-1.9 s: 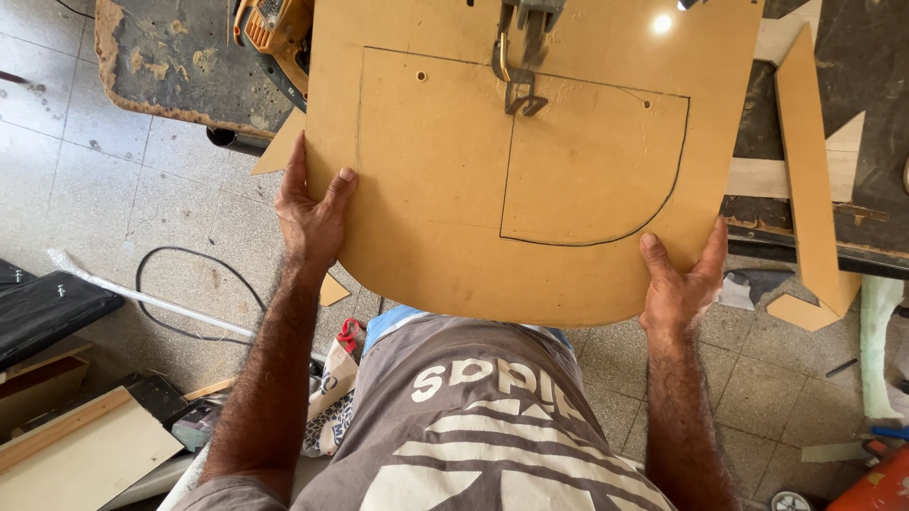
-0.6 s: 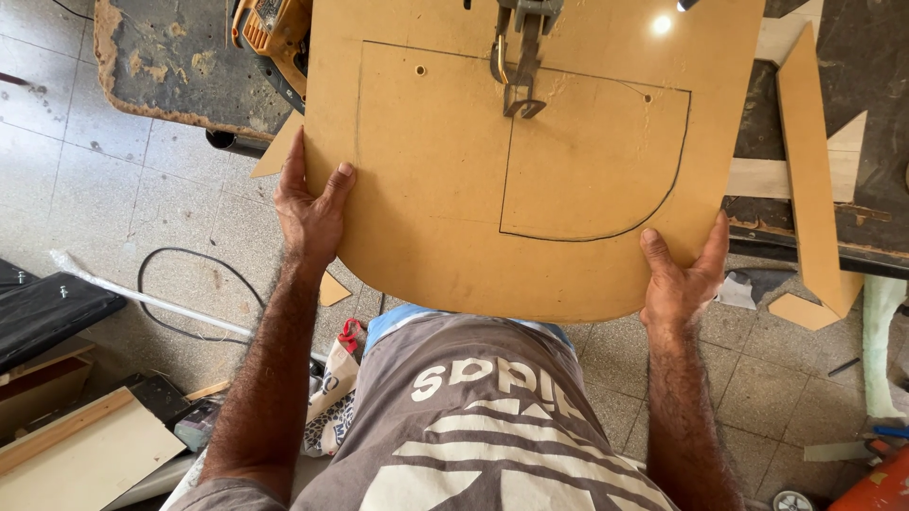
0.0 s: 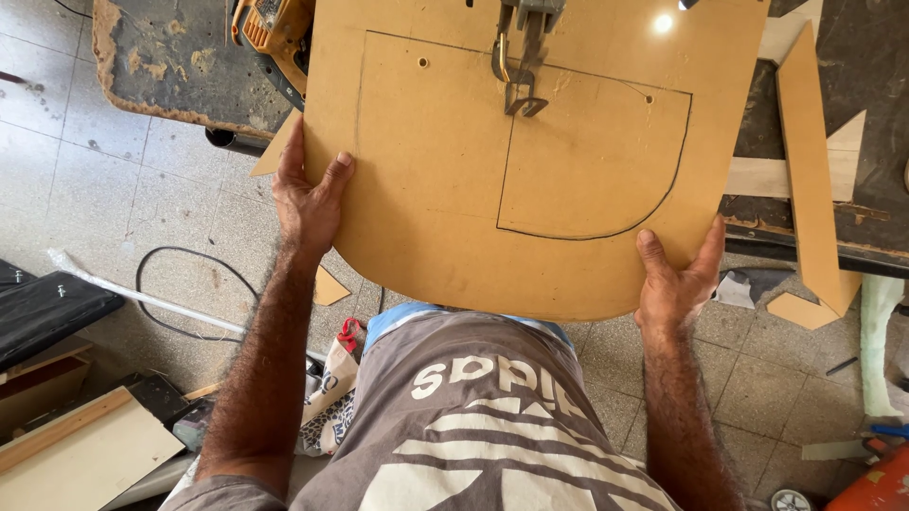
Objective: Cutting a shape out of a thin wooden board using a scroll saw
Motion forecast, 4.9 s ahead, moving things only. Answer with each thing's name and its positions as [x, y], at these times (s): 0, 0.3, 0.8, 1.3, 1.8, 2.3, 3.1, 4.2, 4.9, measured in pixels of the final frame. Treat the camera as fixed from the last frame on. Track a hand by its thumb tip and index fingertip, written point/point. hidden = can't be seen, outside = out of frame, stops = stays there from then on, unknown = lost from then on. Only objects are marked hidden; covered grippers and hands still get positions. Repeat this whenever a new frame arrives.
thin tan wooden board with drawn outline: [518, 125] [519, 123] [518, 119] [519, 116] [519, 112] [520, 109] [521, 104] [521, 98] [521, 94]
left hand: [348, 152]/[302, 115] [347, 148]/[300, 111] [347, 144]/[301, 107] [349, 139]/[302, 102] [351, 135]/[304, 97] [352, 134]/[304, 97] [354, 129]/[306, 93] [349, 119]/[305, 80] [349, 110]/[306, 72]
right hand: [643, 227]/[718, 210] [643, 225]/[719, 211] [641, 225]/[717, 212] [641, 222]/[717, 208] [643, 218]/[719, 204] [644, 211]/[721, 196] [646, 204]/[722, 189] [649, 213]/[719, 198] [648, 210]/[718, 198]

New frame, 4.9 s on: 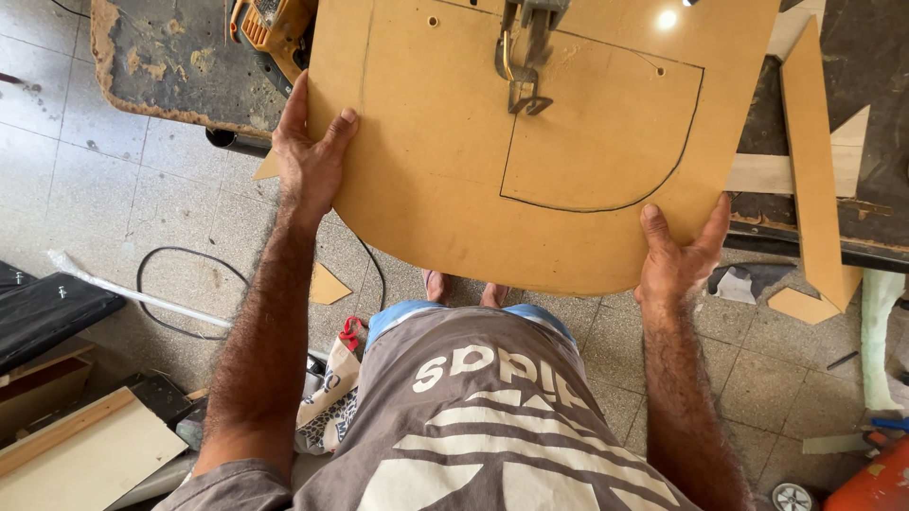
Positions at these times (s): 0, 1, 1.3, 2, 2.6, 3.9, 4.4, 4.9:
thin tan wooden board with drawn outline: [524, 92] [527, 91] [525, 90] [519, 91] [527, 82] [530, 75] [532, 71] [532, 68]
left hand: [351, 111]/[307, 73] [354, 104]/[309, 64] [353, 105]/[309, 62] [348, 103]/[302, 63] [350, 100]/[308, 60] [355, 93]/[310, 54] [355, 84]/[311, 45] [356, 80]/[314, 39]
right hand: [651, 208]/[722, 196] [651, 192]/[726, 180] [649, 192]/[726, 178] [641, 194]/[718, 176] [649, 184]/[727, 165] [653, 171]/[731, 151] stops

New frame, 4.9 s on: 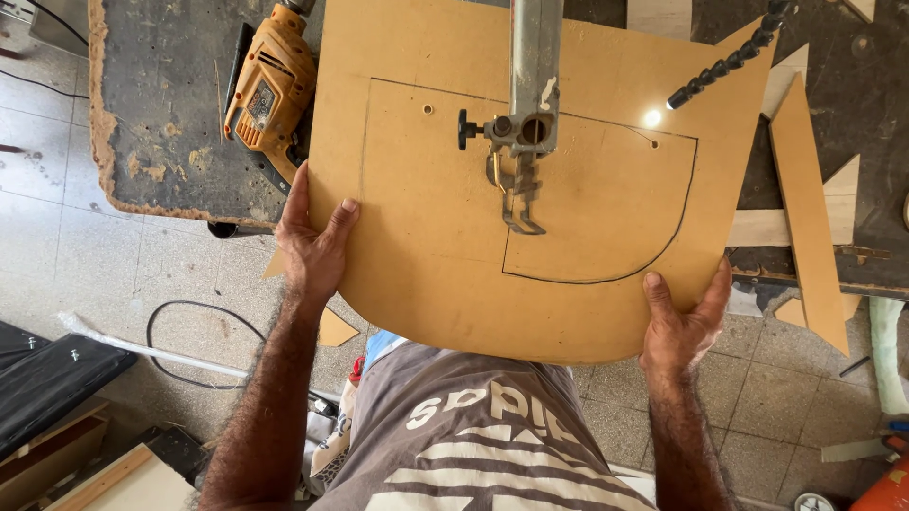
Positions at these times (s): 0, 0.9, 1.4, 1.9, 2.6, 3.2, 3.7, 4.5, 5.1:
thin tan wooden board with drawn outline: [523, 177] [523, 172] [524, 167] [525, 163] [526, 156] [526, 149] [526, 146] [527, 139] [528, 134]
left hand: [352, 198]/[309, 160] [351, 193]/[308, 157] [352, 189]/[309, 152] [353, 185]/[311, 145] [355, 177]/[309, 139] [355, 171]/[309, 133] [357, 168]/[311, 130] [358, 161]/[312, 123] [357, 157]/[311, 118]
right hand: [647, 266]/[720, 249] [649, 262]/[723, 243] [651, 262]/[725, 242] [651, 254]/[725, 237] [653, 245]/[727, 230] [652, 237]/[726, 220] [654, 234]/[728, 218] [652, 225]/[728, 207] [653, 219]/[728, 199]

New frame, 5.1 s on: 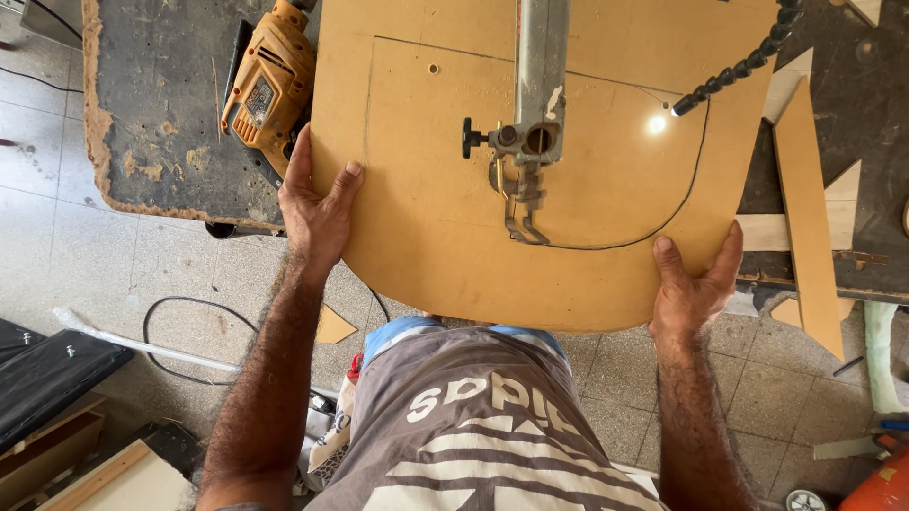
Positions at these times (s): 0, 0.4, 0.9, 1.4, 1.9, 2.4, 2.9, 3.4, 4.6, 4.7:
thin tan wooden board with drawn outline: [531, 141] [530, 137] [530, 132] [531, 127] [531, 121] [532, 117] [533, 114] [533, 109] stops
left hand: [358, 161]/[310, 122] [357, 157]/[311, 117] [354, 153]/[312, 114] [356, 148]/[312, 107] [357, 143]/[313, 102] [356, 140]/[312, 99] [356, 136]/[313, 96] [356, 133]/[312, 94] [357, 126]/[311, 88] [356, 126]/[313, 87]
right hand: [655, 227]/[731, 208] [657, 225]/[732, 207] [664, 233]/[730, 211] [667, 228]/[730, 205] [665, 224]/[730, 200] [667, 218]/[736, 196] [667, 214]/[734, 190] [666, 209]/[732, 185] stops

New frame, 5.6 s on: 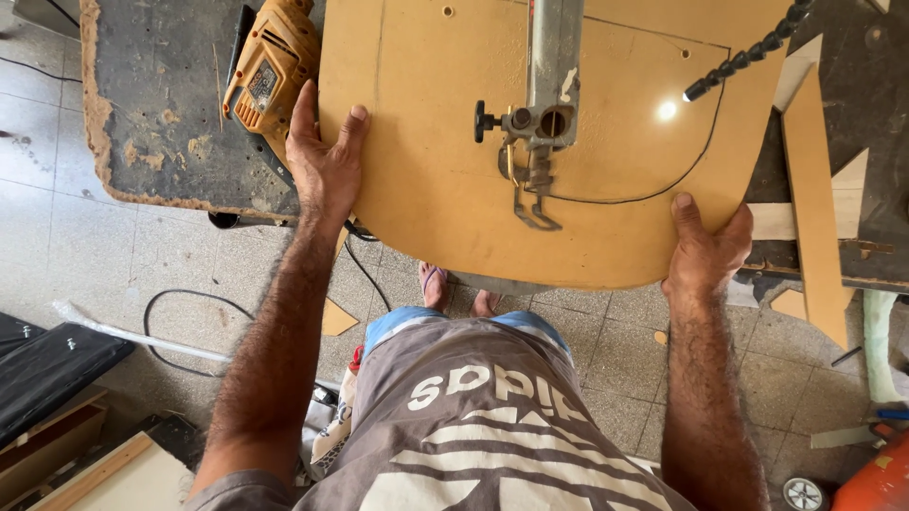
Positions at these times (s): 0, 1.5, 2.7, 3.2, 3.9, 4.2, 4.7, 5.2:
thin tan wooden board with drawn outline: [544, 89] [543, 96] [536, 138] [533, 162] [530, 188] [530, 198] [528, 218] [526, 230]
left hand: [359, 108]/[312, 80] [397, 188]/[338, 158] [396, 240]/[338, 210] [395, 266]/[339, 237] [395, 297]/[342, 265] [396, 307]/[343, 276] [395, 328]/[339, 295] [393, 340]/[340, 307]
right hand: [681, 197]/[716, 185] [683, 205]/[711, 205] [676, 242]/[704, 235] [673, 263]/[699, 254] [672, 285]/[695, 274] [670, 295]/[694, 282] [669, 314]/[693, 299] [667, 325]/[691, 309]

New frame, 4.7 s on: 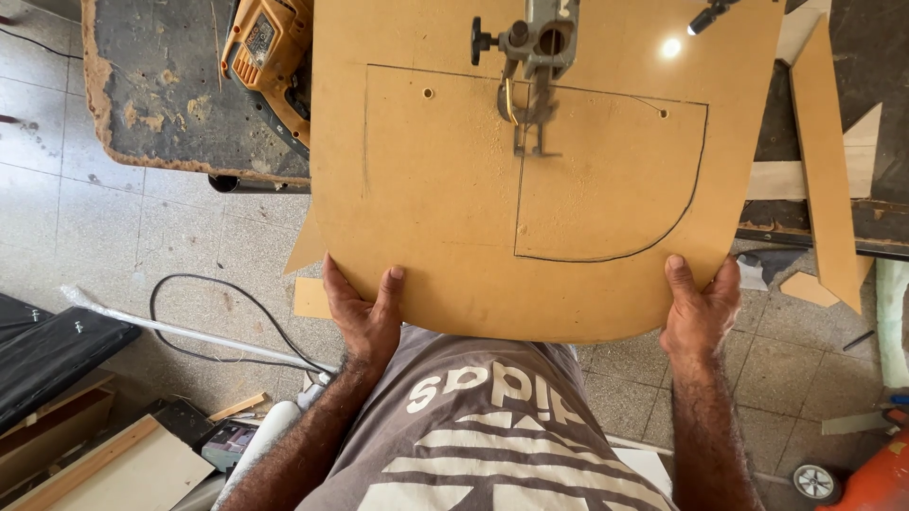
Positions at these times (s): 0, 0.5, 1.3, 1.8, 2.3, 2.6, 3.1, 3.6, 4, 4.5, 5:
thin tan wooden board with drawn outline: [530, 159] [528, 173] [527, 188] [531, 193] [527, 204] [522, 207] [511, 198] [506, 199] [513, 195] [514, 199] [507, 193]
left hand: [394, 270]/[338, 242] [393, 283]/[340, 253] [389, 299]/[336, 268] [425, 328]/[425, 323] [421, 336]/[417, 334] [409, 333]/[408, 330] [388, 316]/[386, 313] [431, 336]/[433, 339] [461, 349]/[462, 358] [462, 350]/[463, 357] [439, 341]/[441, 348]
right hand: [675, 259]/[700, 246] [674, 271]/[699, 257] [668, 291]/[692, 273] [671, 313]/[694, 292] [660, 305]/[686, 300] [652, 318]/[673, 316] [625, 339]/[628, 336] [609, 357]/[609, 355] [637, 329]/[633, 322] [635, 338]/[632, 331] [636, 340]/[632, 335]

